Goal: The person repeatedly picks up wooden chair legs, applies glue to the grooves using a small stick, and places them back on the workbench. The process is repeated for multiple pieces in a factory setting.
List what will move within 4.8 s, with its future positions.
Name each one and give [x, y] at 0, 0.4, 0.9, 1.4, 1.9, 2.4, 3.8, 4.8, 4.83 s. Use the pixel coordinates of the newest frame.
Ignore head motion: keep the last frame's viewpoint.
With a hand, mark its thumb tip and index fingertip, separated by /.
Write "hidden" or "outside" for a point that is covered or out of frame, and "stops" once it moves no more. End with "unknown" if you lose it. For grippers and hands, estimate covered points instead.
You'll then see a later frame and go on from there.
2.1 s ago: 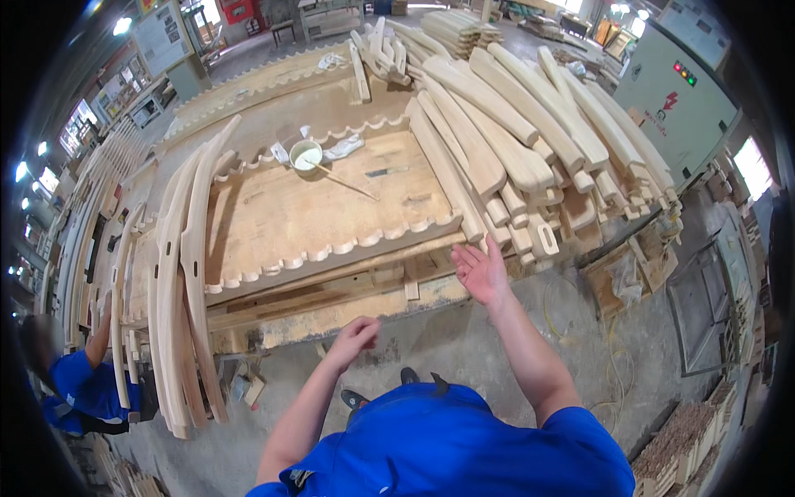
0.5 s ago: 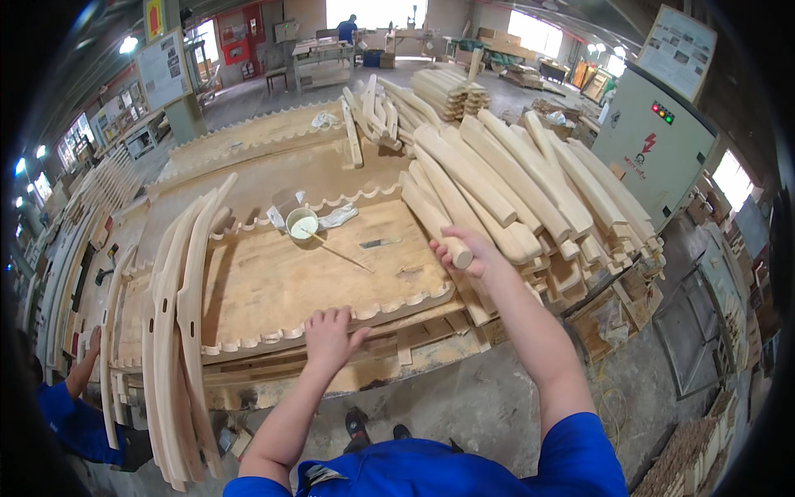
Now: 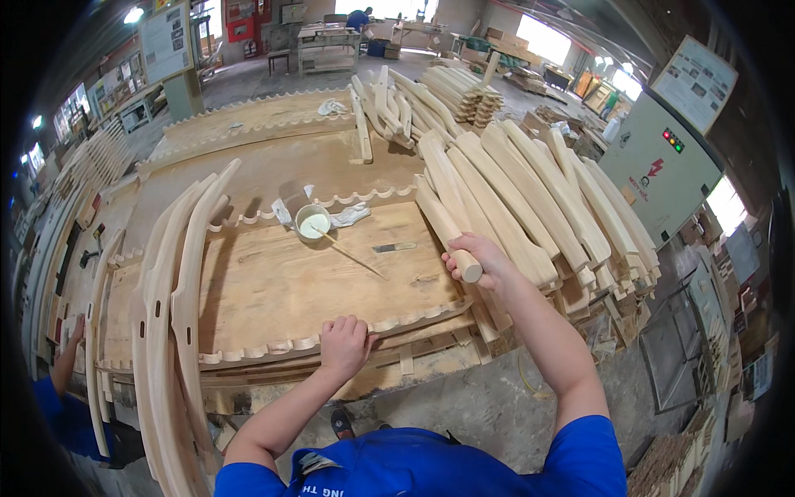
wooden chair leg with slot: [445, 227] [462, 226] [439, 214] [464, 210] [450, 152] [481, 168] [496, 187] stops
wooden chair leg with slot: [447, 186] [447, 186] [447, 186] [447, 186] [423, 156] [433, 166] [506, 188] [480, 194] [477, 193]
left hand: [373, 337]/[362, 332] [420, 307]/[412, 300] [479, 228]/[472, 223] [482, 217]/[458, 207] [500, 231]/[467, 214] [483, 209]/[446, 200] stops
right hand: [450, 242]/[450, 240] [471, 235]/[470, 238] [452, 222]/[452, 227] [524, 242]/[501, 228] [456, 183]/[466, 156] [513, 222]/[507, 189] [376, 329]/[385, 310] [499, 226]/[510, 219] [496, 227]/[507, 217]

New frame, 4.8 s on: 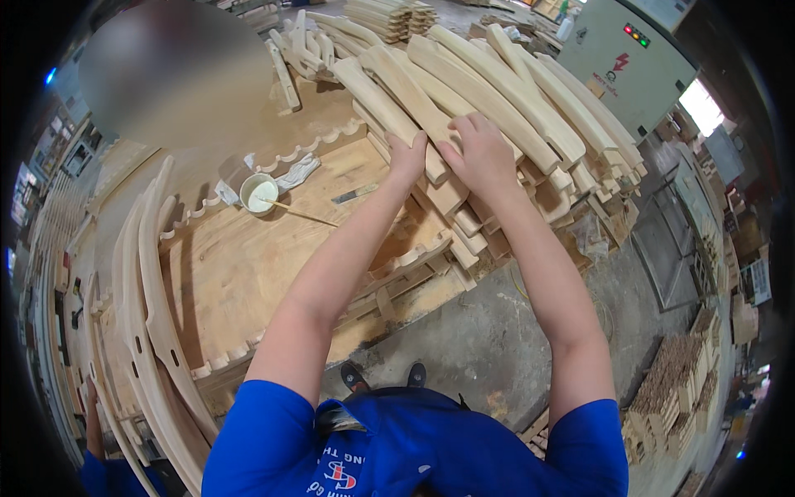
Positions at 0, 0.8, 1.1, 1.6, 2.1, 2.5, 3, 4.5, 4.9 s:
wooden chair leg with slot: [412, 99] [398, 124] [360, 149] stops
wooden chair leg with slot: [389, 116] [337, 148] [343, 251] [284, 443] [272, 462] [253, 489] [255, 495] [282, 443] [266, 419]
thin wooden glue stick: [302, 214] [302, 214] [302, 214] [302, 214] [302, 214] [302, 214] [302, 214] [297, 200] [271, 185]
left hand: [424, 132]/[388, 133] [402, 154]/[393, 160] [395, 226]/[406, 229] [335, 444]/[316, 431] [309, 478]/[288, 477] [274, 490]/[254, 480] outside/[248, 492] [337, 483]/[308, 454] [304, 445]/[282, 418]
right hand: [444, 146]/[454, 132] [427, 144]/[426, 138] [422, 246]/[409, 222] [385, 383]/[373, 377] [379, 451]/[370, 446] [410, 449]/[403, 445] [394, 435]/[388, 431] [320, 205]/[325, 201] [289, 161]/[293, 160]

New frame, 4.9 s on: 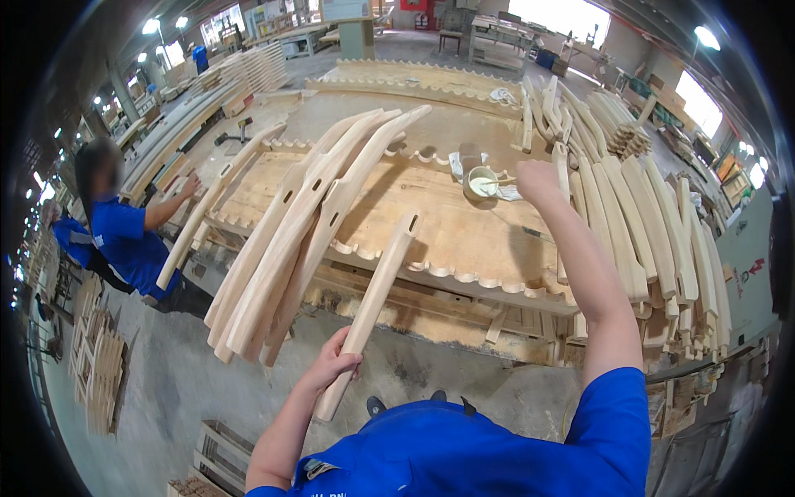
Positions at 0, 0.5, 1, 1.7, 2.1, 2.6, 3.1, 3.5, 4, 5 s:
thin wooden glue stick: [502, 181] [502, 187] [499, 194] [499, 192] [436, 219] [429, 222] [430, 229] [426, 233] [434, 219] [412, 197]
left hand: [361, 358]/[362, 329] [369, 358]/[365, 339] [372, 363]/[361, 343] [377, 369]/[360, 345] [376, 368]/[361, 350] [373, 370]/[360, 350] [371, 371]/[360, 349] [371, 369]/[360, 352] [372, 370]/[361, 352] [384, 364]/[370, 343]
right hand: [523, 178]/[523, 179] [520, 193]/[521, 195] [514, 208]/[517, 206] [512, 204]/[512, 206] [466, 227]/[466, 231] [457, 232]/[457, 231] [459, 235]/[461, 236] [455, 241]/[458, 242] [464, 219]/[469, 218] [420, 177]/[426, 179]

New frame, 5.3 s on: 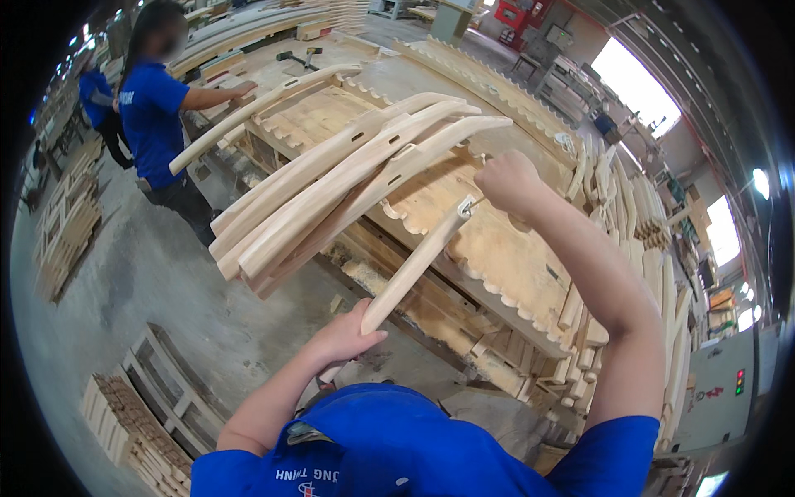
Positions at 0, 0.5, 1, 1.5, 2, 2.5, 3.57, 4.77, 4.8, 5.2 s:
wooden chair leg with slot: [400, 286] [397, 290] [394, 283] [395, 283] [394, 282] [393, 281] [379, 230] hidden hidden hidden
thin wooden glue stick: [476, 203] [495, 214] [484, 217] [485, 230] [479, 228] [482, 218] [508, 231] [572, 364] [577, 373] [651, 470]
left hand: [384, 335]/[373, 305] [385, 341]/[374, 311] [378, 343]/[367, 316] [380, 342]/[368, 318] [379, 343]/[368, 319] [378, 342]/[367, 318] [358, 323]/[344, 290] [326, 95]/[324, 85] [334, 91]/[333, 83] [495, 195]/[514, 191]
right hand: [496, 189]/[498, 191] [524, 226]/[523, 226] [502, 236]/[502, 236] [501, 247]/[502, 247] [496, 248]/[498, 248] [502, 239]/[499, 236] [511, 250]/[507, 246] [562, 371]/[556, 368] [572, 380]/[564, 377] [661, 448]/[642, 456]

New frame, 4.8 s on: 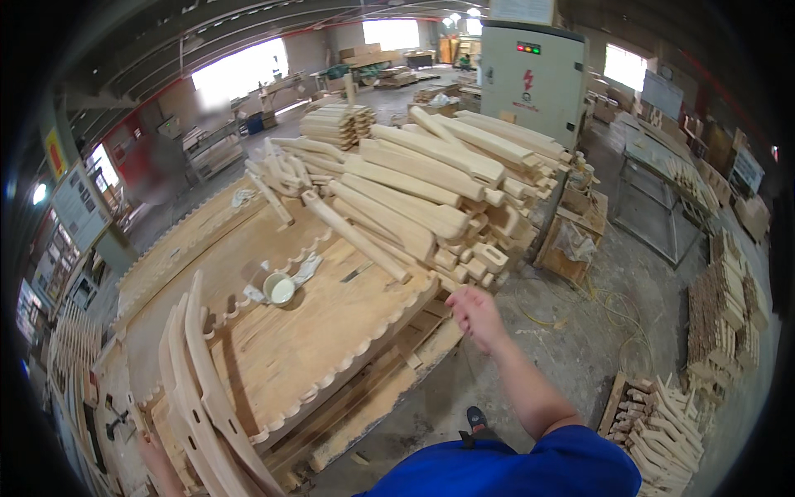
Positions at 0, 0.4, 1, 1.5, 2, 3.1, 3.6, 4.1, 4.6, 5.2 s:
thin wooden glue stick: [452, 286] [588, 168] [615, 167] [668, 227] [661, 254] [386, 291] [356, 264] [321, 275] [247, 336] [272, 302]
bunch of wooden rails with tenons: [499, 134] [499, 134] [547, 156] [597, 199] [589, 187] [197, 333] [181, 342] [172, 374] outside outside
left hand: [149, 434]/[141, 431] [250, 349]/[249, 328] [552, 262]/[542, 257] [591, 182]/[578, 198] [615, 214]/[571, 179] [217, 326]/[161, 332] [218, 336]/[159, 352] [192, 353]/[152, 378] outside unknown
right hand: [458, 292]/[452, 301] [567, 159]/[569, 178] [589, 164]/[592, 173] [640, 234]/[644, 236] [653, 263]/[646, 270] [390, 337]/[399, 335] [360, 294]/[366, 296] [341, 281]/[345, 282] [222, 296]/[226, 317] [237, 337]/[237, 347]

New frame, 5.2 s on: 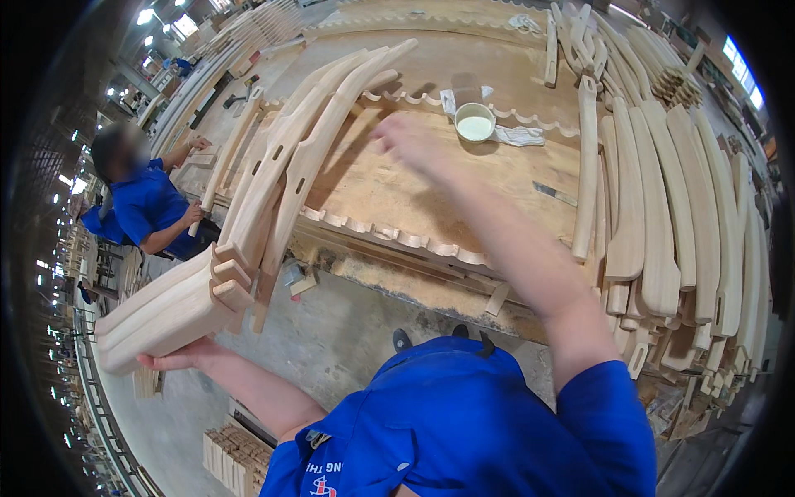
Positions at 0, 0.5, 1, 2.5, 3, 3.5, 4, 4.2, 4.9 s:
thin wooden glue stick: [450, 128] [490, 127] [505, 134] [242, 281] [233, 302] [241, 310] [228, 319] [243, 334] [234, 320]
bunch of wooden rails with tenons: [171, 311] [168, 319] [167, 329] [183, 350] [183, 371] [182, 372] [179, 368] [179, 367] [182, 373]
left hand: [140, 352]/[133, 323] [139, 355]/[132, 332] [135, 361]/[135, 339] [150, 371]/[164, 358] [152, 390]/[164, 377] [150, 398]/[162, 381] [144, 390]/[157, 377] [146, 393]/[157, 375] [148, 398]/[157, 383]
right hand: [380, 127]/[375, 133] [511, 110]/[513, 110] [521, 147]/[524, 146] [272, 267]/[279, 268] [260, 285]/[262, 280] [266, 289]/[273, 282] [247, 305]/[258, 298] [262, 312]/[274, 306] [253, 308]/[264, 301]

